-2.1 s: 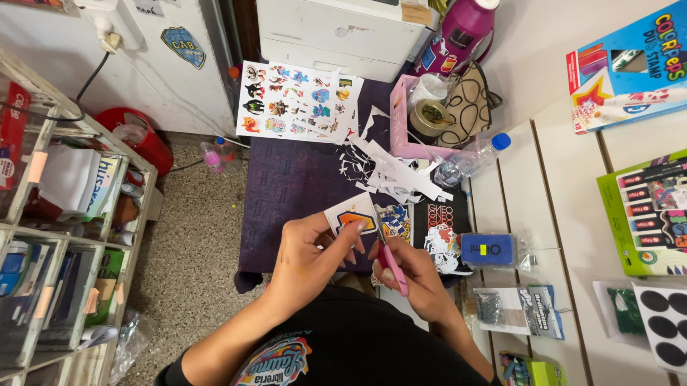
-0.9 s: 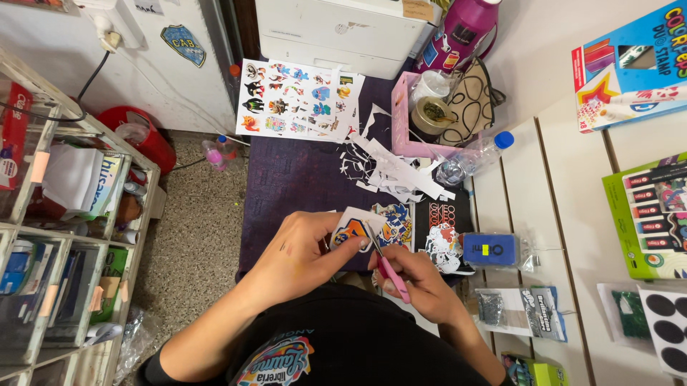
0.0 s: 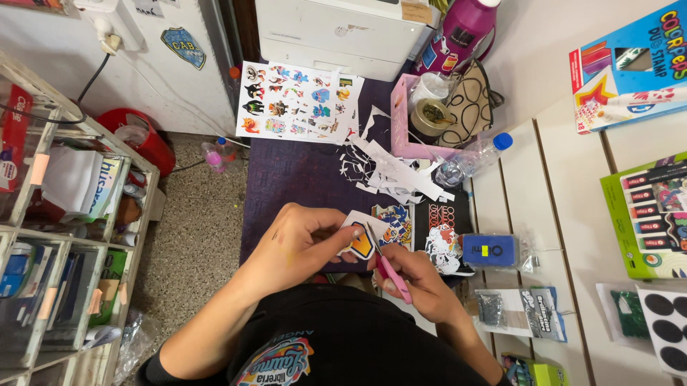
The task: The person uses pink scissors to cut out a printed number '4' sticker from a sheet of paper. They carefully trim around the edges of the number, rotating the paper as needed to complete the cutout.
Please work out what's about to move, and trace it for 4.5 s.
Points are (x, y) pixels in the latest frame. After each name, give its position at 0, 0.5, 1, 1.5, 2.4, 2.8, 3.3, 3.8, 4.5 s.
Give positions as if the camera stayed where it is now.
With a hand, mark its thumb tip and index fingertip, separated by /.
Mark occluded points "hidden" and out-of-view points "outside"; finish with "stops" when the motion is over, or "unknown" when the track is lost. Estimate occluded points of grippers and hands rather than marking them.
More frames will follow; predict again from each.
pink-handled scissors: (386, 266) (388, 265) (393, 262) (395, 254) (394, 250) (390, 244) (393, 249) stops
number 4 sticker: (362, 239) (366, 233) (376, 231) (380, 222) (362, 225) (361, 201) (361, 210) (359, 219) (361, 217)
left hand: (358, 229)/(350, 253) (363, 225)/(361, 247) (372, 221)/(374, 241) (373, 215)/(377, 233) (365, 214)/(350, 236) (370, 205)/(374, 217) (371, 218)/(361, 239) (370, 226)/(357, 248) (372, 224)/(360, 247)
right hand: (382, 281)/(372, 274) (380, 279)/(378, 277) (385, 270)/(369, 245) (387, 259)/(374, 240) (388, 266)/(381, 256) (381, 253)/(375, 253) (388, 263)/(380, 254) (390, 269)/(378, 257) (381, 265)/(372, 260)

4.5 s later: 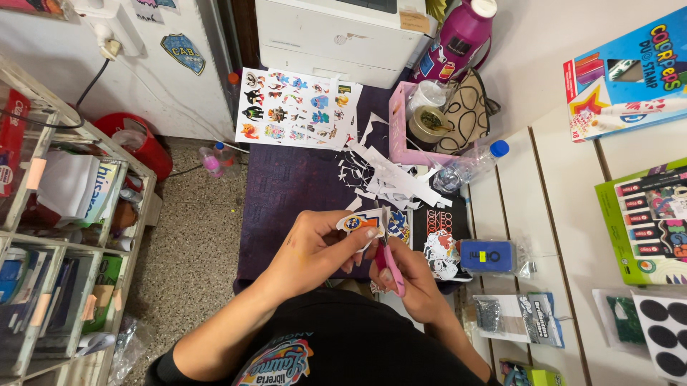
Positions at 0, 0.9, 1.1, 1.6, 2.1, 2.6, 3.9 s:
pink-handled scissors: (390, 258) (388, 259) (387, 260) (387, 265) (389, 266) (393, 266) (415, 225)
number 4 sticker: (362, 224) (360, 228) (355, 226) (353, 229) (356, 231) (364, 235) (385, 200)
left hand: (373, 231)/(361, 254) (371, 238)/(361, 256) (359, 233)/(353, 252) (359, 234)/(341, 260) (367, 239)/(343, 261) (374, 235)/(356, 253) (385, 193)/(386, 201)
right hand: (382, 272)/(372, 267) (381, 275)/(369, 267) (380, 274)/(371, 269) (381, 278)/(369, 268) (383, 280)/(372, 268) (388, 280)/(376, 270) (411, 235)/(401, 239)

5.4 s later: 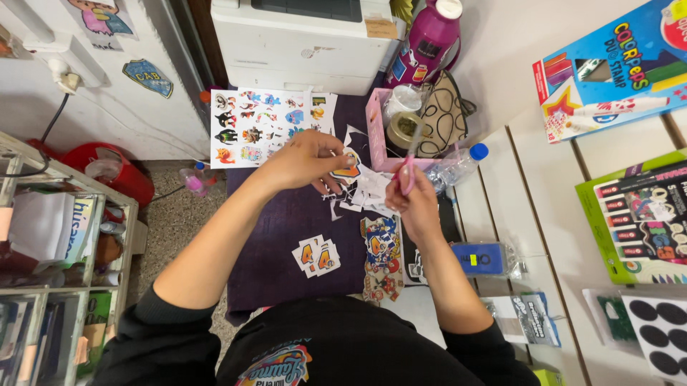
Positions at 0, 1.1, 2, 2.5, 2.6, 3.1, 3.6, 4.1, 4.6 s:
pink-handled scissors: (409, 166) (409, 253) (366, 183) (371, 222) (376, 228) (393, 239) (381, 267) (359, 301) (364, 307)
number 4 sticker: (346, 167) (375, 250) (375, 250) hidden hidden hidden hidden hidden hidden
number 4 sticker: (306, 255) (303, 259) (303, 256) (316, 241) (323, 243) (332, 257) (316, 277) (304, 273) (320, 285)
left hand: (348, 163)/(349, 167) (308, 278)/(298, 252) (305, 266)/(293, 250) (306, 243)/(297, 235) (309, 243)/(299, 233) (323, 259)/(313, 248) (333, 277)/(333, 268) (320, 270)/(325, 256) (334, 280)/(337, 277)
right hand: (403, 171)/(392, 170) (397, 257)/(406, 245) (359, 190)/(366, 177) (354, 229)/(364, 215) (357, 240)/(367, 220) (366, 253)/(373, 233) (362, 282)/(355, 259) (352, 321)/(342, 301) (358, 328)/(346, 306)

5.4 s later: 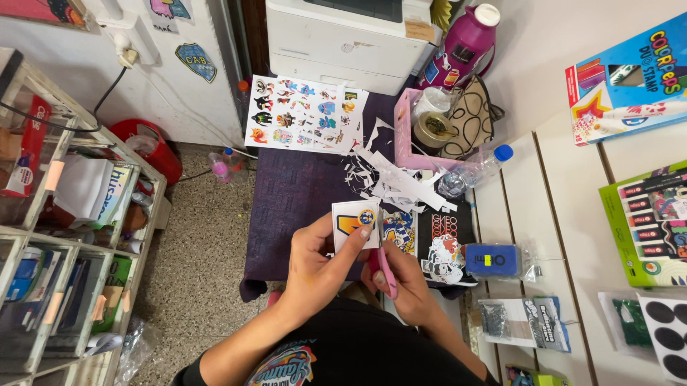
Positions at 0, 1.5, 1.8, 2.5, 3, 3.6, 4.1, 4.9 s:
pink-handled scissors: (383, 262) (386, 254) (385, 253) (388, 253) (378, 241) (376, 236) (381, 239) (380, 232)
number 4 sticker: (355, 224) (353, 225) (347, 209) (356, 217) (352, 192) (354, 193) (361, 186) (365, 182)
left hand: (365, 229)/(368, 233) (360, 231)/(339, 249) (351, 216)/(357, 220) (362, 224)/(358, 236) (354, 201)/(352, 201) (363, 203)/(361, 223) (359, 206)/(360, 219) (359, 199)/(354, 221)
right hand: (376, 272)/(362, 264) (378, 267)/(373, 266) (378, 265)/(371, 264) (381, 265)/(370, 260) (371, 251)/(358, 247) (370, 243)/(357, 241) (375, 252)/(365, 246) (375, 246)/(366, 243)

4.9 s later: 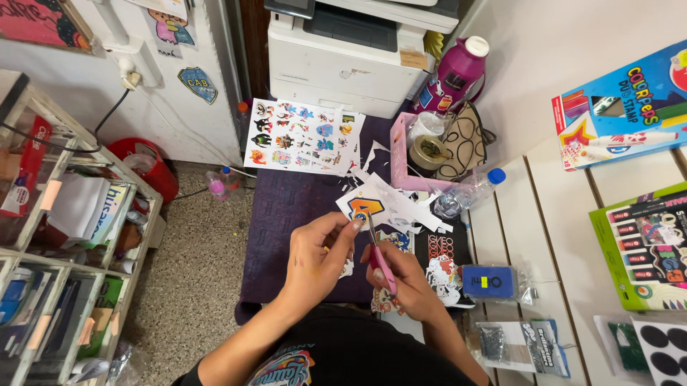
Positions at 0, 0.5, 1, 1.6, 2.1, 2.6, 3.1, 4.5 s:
number 4 sticker: (365, 207) (362, 207) (350, 208) (353, 211) (352, 216) (353, 217) (360, 223) (352, 228)
left hand: (358, 224)/(354, 245) (359, 224)/(356, 245) (353, 220)/(355, 221) (354, 218)/(349, 237) (354, 224)/(362, 223) (360, 224)/(357, 250) (369, 234)/(361, 260) (353, 232)/(349, 259)

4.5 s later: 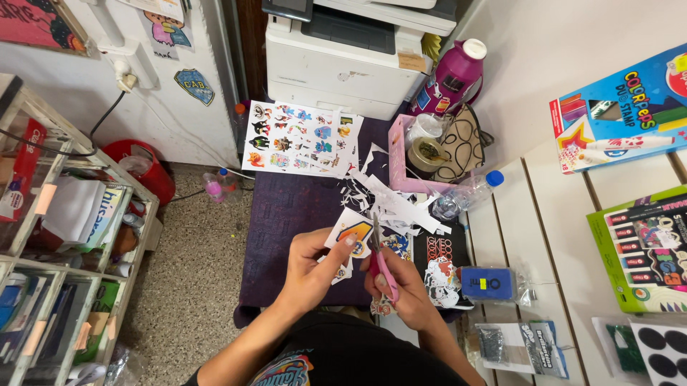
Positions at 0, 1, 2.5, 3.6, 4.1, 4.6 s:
pink-handled scissors: (381, 263) (374, 245) (381, 249) (378, 255) (381, 257) (386, 259)
number 4 sticker: (352, 234) (351, 205) (354, 217) (355, 227) (364, 233) (374, 228)
left hand: (353, 238)/(349, 265) (351, 215)/(350, 233) (360, 225)/(341, 242) (354, 220)/(349, 238) (362, 224)/(356, 243) (370, 222)/(370, 242)
right hand: (376, 274)/(366, 274) (368, 254)/(359, 254) (374, 268)/(369, 255) (374, 268)/(364, 266) (375, 270)/(360, 264) (379, 263)/(373, 267)

